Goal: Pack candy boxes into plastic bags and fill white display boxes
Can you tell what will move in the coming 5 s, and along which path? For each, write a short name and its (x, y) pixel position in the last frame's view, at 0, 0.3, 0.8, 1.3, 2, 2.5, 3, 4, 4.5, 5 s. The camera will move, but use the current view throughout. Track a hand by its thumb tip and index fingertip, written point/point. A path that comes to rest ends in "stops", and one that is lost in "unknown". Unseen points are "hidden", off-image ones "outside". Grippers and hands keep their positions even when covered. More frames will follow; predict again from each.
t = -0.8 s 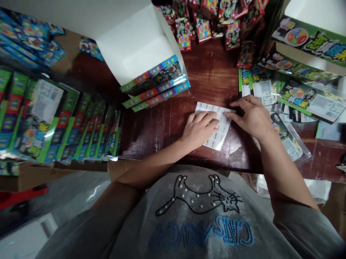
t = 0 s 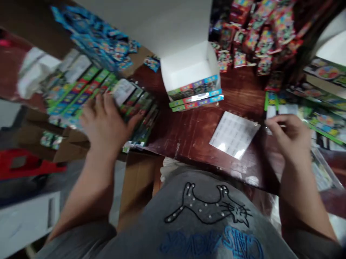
green and black bagged candy box: (115, 103) (119, 106) (213, 137) (220, 158) (227, 153) (233, 151) (233, 156) (235, 158) (232, 131) (229, 159)
left hand: (147, 117)/(121, 87) (132, 119)/(123, 102) (217, 161)/(221, 142) (219, 144)/(222, 134) (231, 132)/(229, 132) (235, 132)/(235, 132) (238, 136)/(239, 135) (241, 144)/(238, 137) (211, 126)/(204, 106) (221, 152)/(224, 133)

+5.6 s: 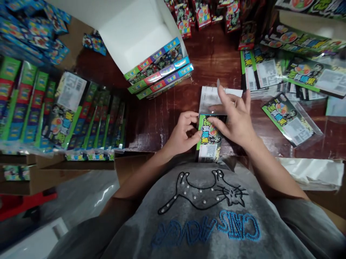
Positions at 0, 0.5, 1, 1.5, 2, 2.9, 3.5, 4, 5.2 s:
green and black bagged candy box: (210, 137) (209, 139) (212, 141) (213, 142) (212, 142) (150, 25) (152, 52) hidden (153, 60)
green and black bagged candy box: (64, 109) (64, 109) (64, 109) (64, 109) (64, 109) (64, 109) (70, 107) (77, 105) (200, 137)
left hand: (202, 134)/(198, 116) (202, 123)/(202, 121) (207, 122)/(206, 122) (210, 128)/(208, 127) (205, 127)/(205, 126) (142, 25)/(142, 19) (94, 102)/(52, 77) (97, 120)/(37, 94) (194, 111)/(194, 113)
right hand: (208, 122)/(214, 88) (222, 127)/(236, 100) (220, 123)/(231, 95) (227, 130)/(227, 121) (216, 129)/(213, 121) outside/(189, 0) (160, 47)/(149, 22) unknown

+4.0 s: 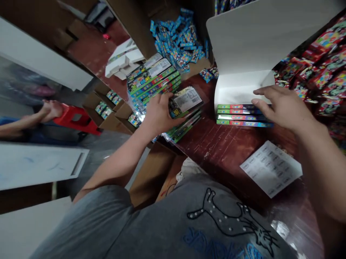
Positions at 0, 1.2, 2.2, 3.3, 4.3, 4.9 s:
green and black bagged candy box: (180, 105) (247, 179) (255, 174) (260, 173) (272, 158) (255, 186)
left hand: (187, 122)/(176, 96) (256, 157)/(252, 157) (266, 158)/(266, 152) (266, 158)/(269, 157) (246, 144)/(241, 128) (247, 183)/(259, 158)

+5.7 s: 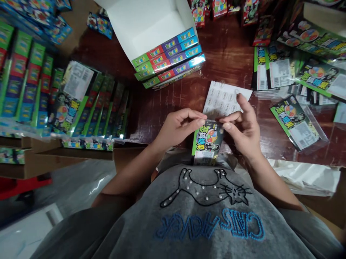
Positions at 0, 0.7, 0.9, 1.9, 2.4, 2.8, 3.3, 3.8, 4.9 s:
green and black bagged candy box: (208, 141) (213, 142) (211, 142) outside (160, 34) (160, 42) stops
green and black bagged candy box: (71, 98) (71, 98) (71, 98) (71, 98) (71, 98) (73, 97) (152, 118) (208, 133) (214, 127)
left hand: (205, 122)/(203, 122) (211, 128)/(210, 125) (211, 127)/(211, 124) (153, 4)/outside (169, 46)/(165, 36) (96, 103)/(72, 83) (169, 136)/(157, 113) (200, 119)/(200, 101) (211, 102)/(211, 104)
right hand: (220, 128)/(237, 95) (231, 126)/(231, 116) (218, 127)/(219, 122) outside unknown

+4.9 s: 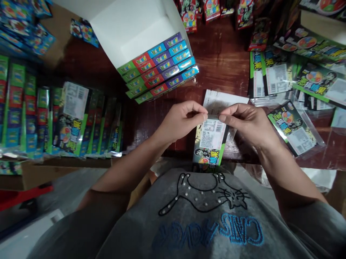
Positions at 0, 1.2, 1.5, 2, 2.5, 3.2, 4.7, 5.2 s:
green and black bagged candy box: (210, 142) (213, 139) (216, 143) (215, 150) (215, 115) (207, 145) (212, 154) (212, 157)
left hand: (207, 115)/(207, 116) (212, 116)/(211, 113) (216, 122)/(214, 117) (217, 130)/(213, 125) (187, 131)/(172, 103) (198, 136)/(188, 117) (212, 140)/(211, 134) (213, 139)/(214, 138)
right hand: (217, 117)/(221, 117) (227, 104)/(221, 100) (226, 117)/(212, 90) (223, 127)/(226, 82) (248, 127)/(284, 100) (214, 135)/(238, 100) (224, 136)/(228, 107) (222, 147)/(226, 140)

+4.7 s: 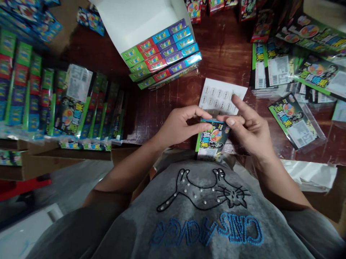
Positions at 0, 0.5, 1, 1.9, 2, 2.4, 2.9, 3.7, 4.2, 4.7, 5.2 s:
green and black bagged candy box: (212, 140) (212, 141) (208, 138) (211, 134) (211, 134) (213, 133) (213, 135) outside outside (151, 21) (153, 34)
left hand: (212, 125)/(212, 120) (213, 125)/(214, 124) (211, 121)/(212, 119) (220, 120)/(218, 115) (219, 119)/(218, 115) (217, 117)/(219, 111) (213, 117)/(214, 115) unknown
right hand: (224, 122)/(229, 94) (222, 131)/(227, 126) (222, 126)/(223, 122) (221, 114)/(224, 116) (221, 113)/(224, 115) (220, 111)/(223, 114) (229, 110)/(234, 112) unknown

